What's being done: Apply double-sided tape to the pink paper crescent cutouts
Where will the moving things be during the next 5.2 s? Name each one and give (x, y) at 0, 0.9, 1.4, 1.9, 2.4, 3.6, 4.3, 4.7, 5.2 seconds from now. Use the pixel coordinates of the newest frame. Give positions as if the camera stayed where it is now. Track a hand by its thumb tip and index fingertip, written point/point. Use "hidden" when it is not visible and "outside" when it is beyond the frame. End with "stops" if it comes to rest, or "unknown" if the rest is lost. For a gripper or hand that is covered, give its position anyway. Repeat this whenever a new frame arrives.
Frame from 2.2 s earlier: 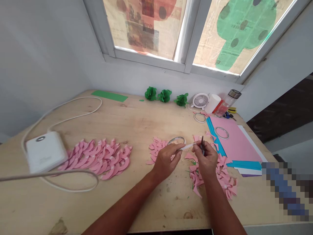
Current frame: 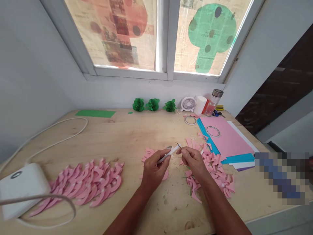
right hand: (182, 150)/(177, 156) (181, 151)/(178, 154) (179, 153)/(175, 154) (180, 153)/(175, 154) (182, 152)/(175, 155) (182, 152)/(173, 155) (180, 153)/(173, 155) (179, 153)/(174, 154) (177, 156)/(173, 155)

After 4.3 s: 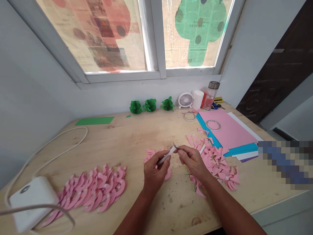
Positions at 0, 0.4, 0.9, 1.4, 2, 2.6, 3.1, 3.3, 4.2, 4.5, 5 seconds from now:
left hand: (169, 159)/(169, 154) (170, 159)/(170, 153) (170, 158)/(171, 154) (170, 158)/(170, 158) (170, 158)/(170, 160) (165, 155)/(166, 157) stops
right hand: (179, 151)/(173, 153) (178, 151)/(173, 153) (176, 155)/(172, 154) stops

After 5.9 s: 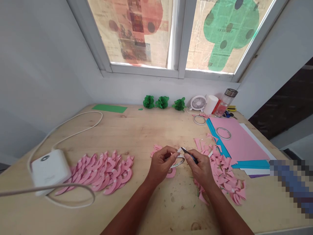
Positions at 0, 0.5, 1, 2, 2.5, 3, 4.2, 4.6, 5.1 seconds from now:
small black thread snips: (188, 153) (189, 154) (187, 153) (187, 154) (190, 149) (196, 151) (189, 148) (185, 151) (184, 153)
thin roll of double-sided tape: (176, 161) (175, 161) (174, 159) (175, 163) (176, 164) (178, 166) stops
left hand: (178, 155)/(177, 157) (178, 155)/(176, 158) (176, 153)/(175, 155) (178, 156)/(176, 159) (179, 157)/(177, 160) (182, 161)/(181, 164) (182, 159)/(180, 162) stops
right hand: (185, 156)/(183, 159) (186, 156)/(184, 158) (185, 156)/(182, 157) (184, 158)/(180, 156) (189, 154)/(185, 153) (189, 155)/(188, 157) (190, 153)/(184, 151) (186, 156)/(179, 152) (185, 158)/(178, 152)

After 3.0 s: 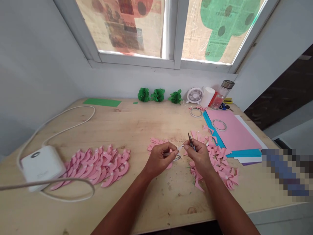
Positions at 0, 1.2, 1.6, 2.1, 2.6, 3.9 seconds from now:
small black thread snips: (192, 142) (185, 140) (181, 143) (180, 145) stops
left hand: (178, 153)/(177, 156) (178, 150)/(176, 153) (176, 149)/(176, 152) (177, 151)/(175, 153) (178, 150)/(175, 153) (173, 145)/(172, 148)
right hand: (184, 146)/(184, 148) (186, 144)/(180, 143) (182, 148)/(175, 144) (181, 149)/(174, 144) stops

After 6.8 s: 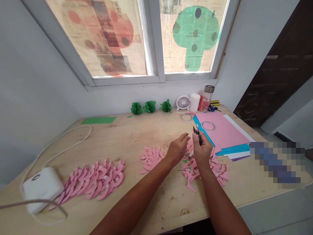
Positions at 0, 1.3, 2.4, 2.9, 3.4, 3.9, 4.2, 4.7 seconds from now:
small black thread snips: (198, 135) (196, 135) (193, 135) (178, 142) (174, 145) (172, 146) (171, 146) (166, 154)
left hand: (186, 143)/(192, 139) (191, 154)/(193, 155) (166, 148)/(169, 148) (151, 160)/(153, 158) (150, 159)/(152, 160) (151, 160)/(154, 158) (148, 159)/(151, 159) (150, 160)/(151, 158)
right hand: (195, 135)/(193, 132) (193, 136)/(192, 131) (190, 136)/(189, 131) (174, 144)/(174, 140) (169, 147)/(170, 144) (168, 149)/(169, 144) (167, 149)/(168, 144) (161, 157)/(162, 151)

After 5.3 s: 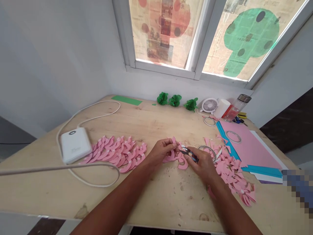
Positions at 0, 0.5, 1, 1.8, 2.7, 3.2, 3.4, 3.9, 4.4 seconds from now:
small black thread snips: (189, 153) (187, 154) (186, 155) (191, 152) (193, 150) (198, 147) (197, 147) (196, 149) (194, 149)
pink paper crescent cutout: (173, 148) (175, 148) (175, 149) (174, 148) (181, 152) (181, 153) (181, 153) (182, 153) (184, 157)
left hand: (179, 145)/(179, 147) (180, 146)/(178, 152) (181, 148)/(177, 150) (179, 147)/(176, 149) (188, 152)/(183, 155) (187, 151)/(187, 151) (187, 151)/(189, 154) (188, 153)/(186, 156) (187, 155)/(187, 160)
right hand: (186, 157)/(184, 151) (185, 158)/(183, 152) (184, 159)/(182, 152) (188, 154)/(186, 150) (188, 153)/(185, 148) (191, 150)/(190, 145) (191, 150)/(190, 145) (189, 152)/(188, 147) (188, 153)/(187, 147)

